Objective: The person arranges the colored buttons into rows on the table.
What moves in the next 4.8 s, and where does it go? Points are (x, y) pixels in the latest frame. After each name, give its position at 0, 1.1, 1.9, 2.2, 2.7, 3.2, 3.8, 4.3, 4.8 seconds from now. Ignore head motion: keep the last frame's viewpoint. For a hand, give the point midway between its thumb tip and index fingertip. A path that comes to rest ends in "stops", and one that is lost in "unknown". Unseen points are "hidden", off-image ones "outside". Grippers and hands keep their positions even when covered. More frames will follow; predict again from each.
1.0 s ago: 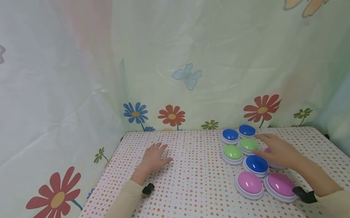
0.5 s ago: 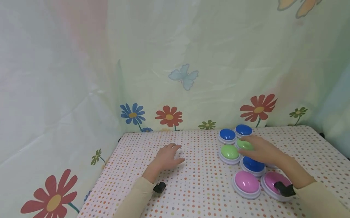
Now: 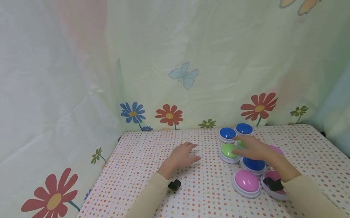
green button with white base: (229, 152) (230, 152) (227, 152) (223, 149) (213, 145) (208, 140) stops
left hand: (206, 151) (230, 152) (234, 152) (229, 149) (220, 145) (214, 140) stops
right hand: (239, 146) (240, 152) (237, 152) (232, 149) (222, 145) (217, 140) (216, 135) (216, 136) (217, 138)

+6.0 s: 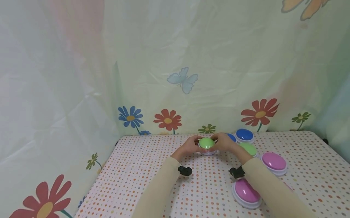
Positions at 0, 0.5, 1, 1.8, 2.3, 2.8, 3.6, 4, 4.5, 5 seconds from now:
blue button with white base: (230, 138) (230, 138) (230, 138) (230, 141) (230, 142) (229, 143) (218, 132) (207, 133) (197, 137) (193, 141)
left hand: (213, 144) (217, 136) (224, 136) (233, 140) (232, 141) (232, 141) (223, 129) (213, 129) (204, 133) (199, 137)
right hand: (217, 144) (226, 132) (236, 132) (240, 138) (240, 141) (239, 141) (229, 129) (219, 128) (209, 133) (204, 137)

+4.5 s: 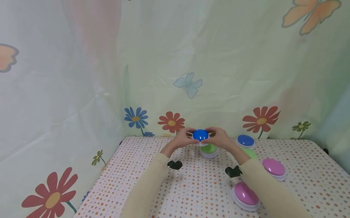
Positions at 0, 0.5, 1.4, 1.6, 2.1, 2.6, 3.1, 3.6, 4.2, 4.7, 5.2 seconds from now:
blue button with white base: (200, 136) (195, 141) (190, 145) stops
left hand: (206, 136) (201, 140) (196, 144) (195, 144) (196, 145) (196, 145) (195, 146) (195, 146) (195, 146) (194, 143) (203, 138)
right hand: (211, 136) (206, 140) (201, 143) (200, 144) (200, 145) (200, 146) (201, 146) (201, 146) (201, 146) (201, 144) (213, 139)

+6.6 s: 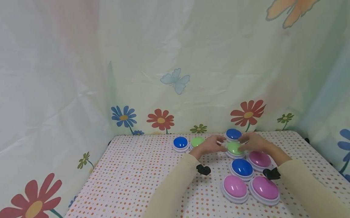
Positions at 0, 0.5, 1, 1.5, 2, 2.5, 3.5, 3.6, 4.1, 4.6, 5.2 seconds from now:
green button with white base: (235, 149) (236, 150) (235, 149) (234, 149) (227, 146) (213, 145) (181, 143) (180, 142) (171, 139) (165, 140) (163, 141)
left hand: (235, 144) (238, 147) (240, 147) (239, 148) (233, 146) (219, 144) (188, 142) (186, 141) (178, 139) (172, 138) (170, 140)
right hand: (245, 145) (247, 150) (246, 150) (243, 149) (236, 146) (222, 145) (191, 142) (189, 141) (181, 138) (175, 138) (172, 140)

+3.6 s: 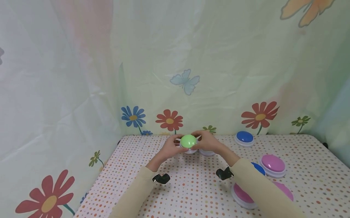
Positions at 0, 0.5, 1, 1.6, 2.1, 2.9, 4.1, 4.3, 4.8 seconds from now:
green button with white base: (189, 143) (180, 140) (173, 140) (171, 141) (172, 143) stops
left hand: (195, 142) (187, 140) (180, 139) (178, 141) stops
right hand: (198, 142) (190, 139) (183, 139) (181, 141) (181, 142) (181, 143) (183, 143) (187, 142) (196, 137)

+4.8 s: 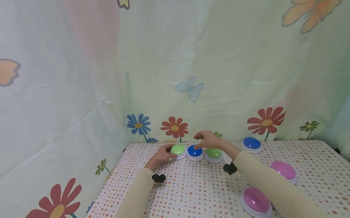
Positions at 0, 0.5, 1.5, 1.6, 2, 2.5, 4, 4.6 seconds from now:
pink button with white base: (256, 201) (256, 201) (256, 201) (256, 201) (256, 201) (259, 202) (244, 191) (223, 180)
left hand: (183, 149) (185, 145) (223, 181) (229, 184) (248, 193) (258, 197) (247, 188) (226, 177)
right hand: (201, 143) (213, 144) (254, 177) (256, 180) (262, 188) (267, 196) (249, 187) (230, 176)

